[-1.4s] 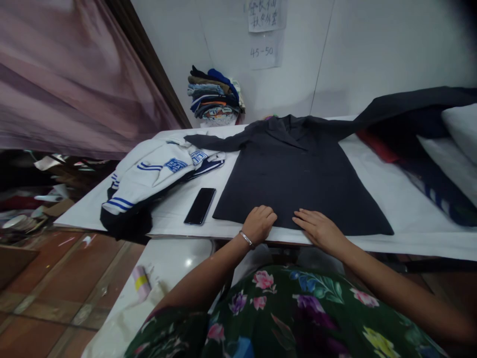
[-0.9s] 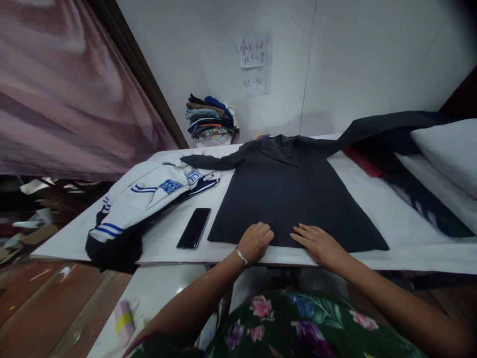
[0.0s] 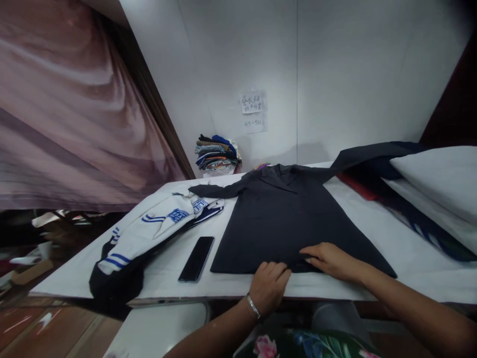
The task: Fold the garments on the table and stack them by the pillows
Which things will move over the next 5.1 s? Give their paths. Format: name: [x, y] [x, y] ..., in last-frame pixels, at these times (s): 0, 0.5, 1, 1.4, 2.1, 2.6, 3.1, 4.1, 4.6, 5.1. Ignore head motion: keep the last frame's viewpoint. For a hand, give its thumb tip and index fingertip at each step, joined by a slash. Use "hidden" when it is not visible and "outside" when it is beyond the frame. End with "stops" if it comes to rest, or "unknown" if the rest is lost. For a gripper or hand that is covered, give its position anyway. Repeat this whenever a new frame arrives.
dark grey long-sleeved shirt: [288, 216] [288, 212] [288, 215] [289, 216] [288, 220] [286, 222] [286, 222] [280, 222] [284, 226] [284, 226]
left hand: [288, 281]/[289, 276] [286, 269]/[287, 269] [285, 274]/[288, 275] [286, 283]/[289, 284] [284, 294]/[285, 292] [285, 280]/[284, 259] [262, 222]/[257, 216] [243, 183]/[240, 184] [267, 198]/[264, 193] [276, 206]/[272, 198]
right hand: [308, 258]/[296, 253] [309, 247]/[298, 240] [311, 281]/[298, 266] [318, 277]/[300, 271] [317, 288]/[299, 278] [313, 290]/[298, 269] [306, 233]/[305, 219] [310, 238]/[306, 220] [308, 234]/[305, 220] [333, 197]/[332, 194]

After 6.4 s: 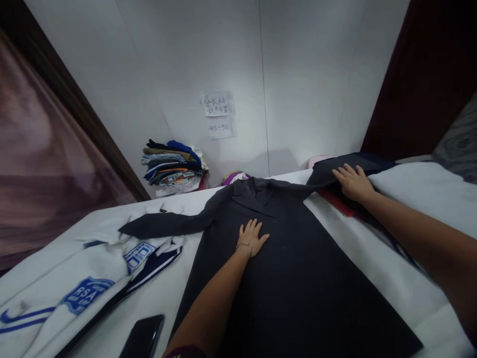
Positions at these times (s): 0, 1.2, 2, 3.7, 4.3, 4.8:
dark grey long-sleeved shirt: [273, 254] [274, 256] [273, 266] [260, 263] [254, 264] [249, 259]
right hand: [342, 184]/[332, 171] [303, 204]/[298, 201] [322, 252]/[309, 237] [288, 259]/[283, 253] [283, 200]/[281, 204] [266, 196]/[263, 190]

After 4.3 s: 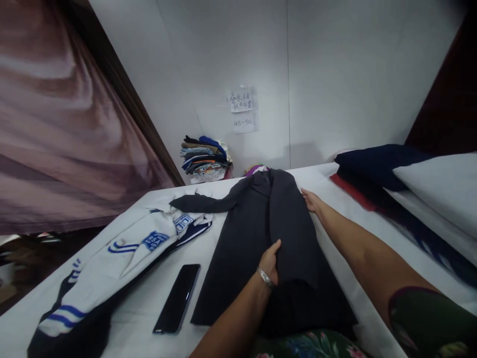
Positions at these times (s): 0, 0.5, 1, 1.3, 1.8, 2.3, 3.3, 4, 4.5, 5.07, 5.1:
left hand: [280, 240]/[291, 243] [284, 249]/[287, 251] unknown
right hand: [299, 190]/[297, 193] [283, 186]/[281, 181] [282, 187]/[284, 179] [275, 190]/[277, 185] [268, 193]/[270, 188] unknown

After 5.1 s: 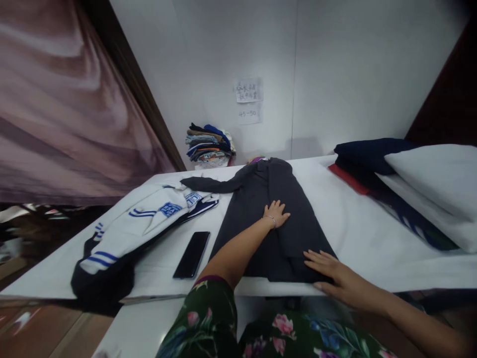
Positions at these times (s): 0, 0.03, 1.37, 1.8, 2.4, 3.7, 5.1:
dark grey long-sleeved shirt: [268, 217] [268, 217] [270, 220] [274, 222] stops
left hand: [290, 214]/[285, 205] [289, 216]/[285, 206] [203, 177]/[199, 174] [265, 199]/[267, 185] [257, 211]/[257, 211] [256, 193]/[257, 191] [209, 192]/[210, 189]
right hand: [316, 284]/[302, 260] [317, 276]/[303, 257] [285, 236]/[279, 221] [280, 198]/[281, 184] [269, 215]/[269, 203] [281, 210]/[281, 210] [279, 213]/[278, 209]

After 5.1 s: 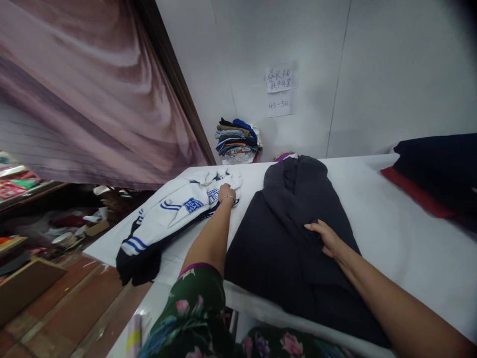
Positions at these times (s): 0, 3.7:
left hand: [231, 190]/[231, 186] [315, 215]/[313, 205]
right hand: [305, 226]/[304, 221] [344, 111]/[344, 126]

